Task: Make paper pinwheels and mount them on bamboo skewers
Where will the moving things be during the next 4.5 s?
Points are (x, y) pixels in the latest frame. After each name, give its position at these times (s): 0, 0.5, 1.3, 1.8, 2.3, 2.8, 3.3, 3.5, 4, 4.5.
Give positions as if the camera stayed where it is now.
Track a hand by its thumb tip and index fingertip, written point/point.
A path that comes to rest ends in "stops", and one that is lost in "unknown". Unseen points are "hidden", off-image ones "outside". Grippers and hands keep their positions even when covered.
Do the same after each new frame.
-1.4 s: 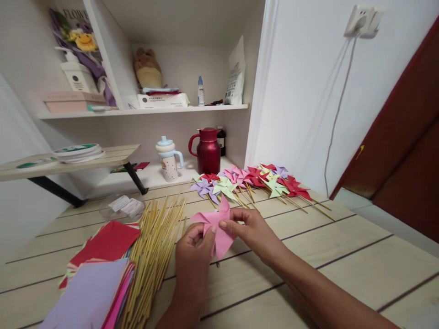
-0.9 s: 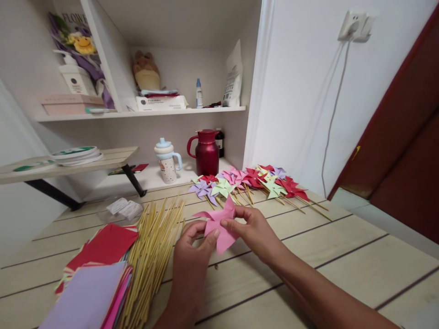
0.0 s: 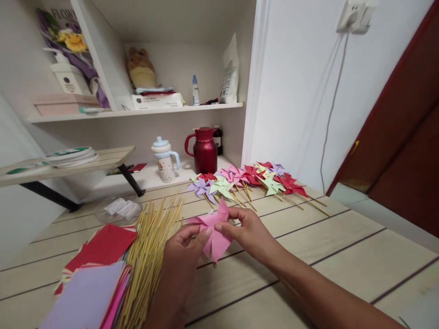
pink paper pinwheel: (213, 228) (212, 228) (183, 211) (194, 216) (201, 219) (205, 215) (201, 217) (201, 216) (207, 216) (207, 217)
left hand: (211, 229)/(209, 230) (210, 227)/(209, 228) (182, 213)/(181, 212) (189, 216)/(191, 214) (196, 219)/(199, 223) (203, 219)/(206, 222) (201, 220)/(204, 220) (200, 220)/(203, 221) (205, 221)/(207, 221) (207, 221)/(207, 222)
right hand: (216, 225)/(217, 228) (215, 223)/(216, 228) (225, 210)/(227, 216) (222, 221)/(221, 204) (214, 231)/(209, 233) (215, 223)/(213, 224) (211, 229)/(209, 226) (211, 229)/(209, 229) (215, 221)/(217, 227) (217, 220)/(219, 227)

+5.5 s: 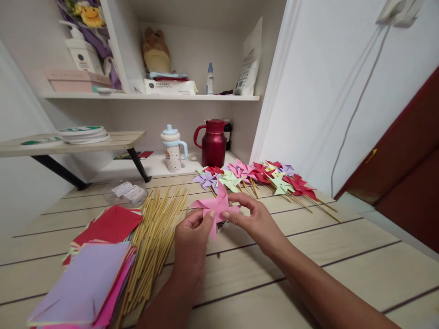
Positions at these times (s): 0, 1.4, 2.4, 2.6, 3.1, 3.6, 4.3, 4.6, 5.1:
pink paper pinwheel: (217, 208) (227, 207) (221, 210) (220, 210) (205, 205) (193, 203) stops
left hand: (216, 212)/(217, 212) (228, 215)/(222, 212) (221, 216)/(222, 217) (220, 215)/(221, 214) (203, 208)/(203, 208) (193, 207)/(191, 205) (193, 208)/(193, 209) stops
right hand: (223, 212)/(224, 201) (228, 211)/(232, 218) (223, 213)/(231, 223) (223, 212)/(229, 221) (235, 203)/(235, 212) (229, 246)/(223, 252) (221, 257)/(219, 258) (221, 256)/(220, 260) (222, 259)/(220, 261)

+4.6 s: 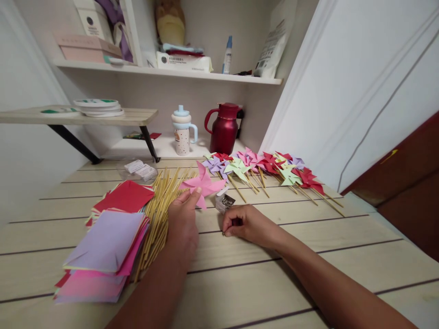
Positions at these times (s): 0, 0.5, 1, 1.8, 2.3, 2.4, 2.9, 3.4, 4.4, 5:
pink paper pinwheel: (204, 185) (204, 185) (204, 185) (217, 189) (222, 188) (222, 188) (229, 191) stops
left hand: (204, 188)/(202, 190) (204, 187)/(203, 189) (202, 187)/(202, 190) (214, 191)/(212, 195) (218, 191)/(217, 194) (218, 192)/(218, 196) (229, 196)/(229, 197) (231, 196)/(232, 199) (231, 198)/(233, 195) (231, 197)/(228, 198)
right hand: (226, 232)/(225, 236) (227, 236)/(225, 237) (224, 241)/(226, 238) (235, 200)/(236, 204) (237, 200)/(236, 201) (237, 200)/(236, 202) (237, 199)/(235, 201) (239, 199)/(237, 200) (239, 198)/(240, 202) (236, 197)/(241, 201)

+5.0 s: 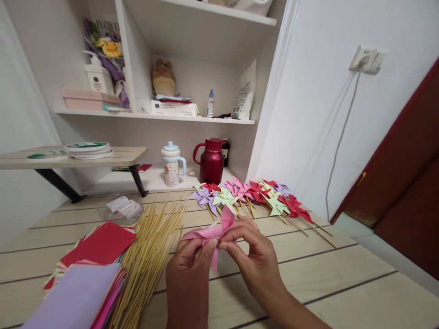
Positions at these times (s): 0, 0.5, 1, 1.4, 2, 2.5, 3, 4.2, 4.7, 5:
right hand: (221, 240)/(225, 245) (221, 240)/(224, 247) (222, 239)/(225, 245) (223, 240)/(224, 247) (223, 238)/(224, 247) (224, 240)/(224, 247) (222, 241)/(224, 248) (224, 239)/(236, 218) (222, 241)/(225, 242) (222, 239)/(227, 241)

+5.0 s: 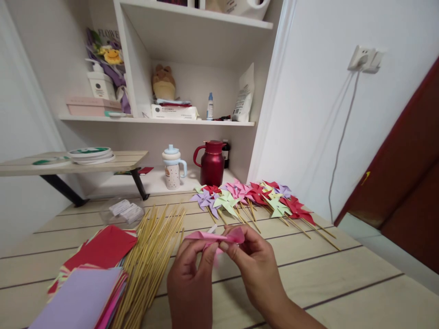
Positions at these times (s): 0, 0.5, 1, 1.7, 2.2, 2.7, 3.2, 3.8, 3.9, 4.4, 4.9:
pink paper pinwheel: (217, 239) (219, 238) (220, 240) (220, 240) (218, 243) (215, 236) (217, 240) (219, 240) (219, 236) (217, 235) (233, 262)
left hand: (215, 243)/(215, 245) (218, 245)/(216, 242) (218, 245)/(218, 246) (220, 245)/(219, 247) (213, 250)/(216, 251) (213, 242)/(214, 242) (211, 250)/(212, 246) (212, 247)/(217, 244) (214, 244)/(218, 241) (215, 244)/(215, 239) (207, 263)/(222, 262)
right hand: (221, 242)/(227, 244) (223, 240)/(228, 240) (223, 244)/(230, 244) (224, 245)/(231, 242) (223, 245)/(228, 249) (220, 242)/(223, 240) (224, 242)/(224, 233) (226, 243)/(228, 243) (225, 240)/(228, 237) (225, 238)/(230, 234) (239, 258)/(233, 250)

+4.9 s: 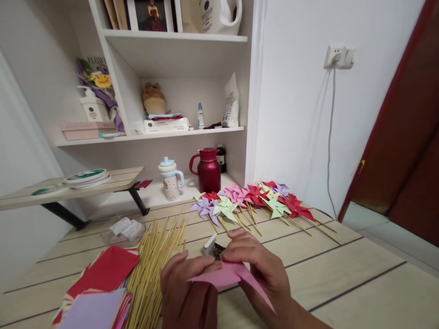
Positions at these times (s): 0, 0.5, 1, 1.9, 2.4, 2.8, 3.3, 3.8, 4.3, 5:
pink paper pinwheel: (228, 273) (227, 282) (227, 277) (228, 279) (215, 248) (215, 258) (226, 275) (228, 276) (230, 277) (227, 241)
left hand: (205, 277)/(218, 274) (209, 282)/(221, 275) (209, 276)/(218, 267) (206, 276)/(217, 271) (211, 253)/(211, 261) (211, 258)/(212, 258) (203, 277)/(219, 264) (202, 282)/(218, 266) (204, 278)/(222, 267) (207, 256)/(202, 239)
right hand: (232, 270)/(225, 262) (235, 268)/(225, 275) (236, 268)/(227, 272) (231, 264)/(222, 269) (218, 254)/(221, 243) (221, 255)/(221, 250) (232, 257)/(226, 265) (229, 259)/(230, 260) (232, 261)/(226, 268) (225, 242)/(228, 242)

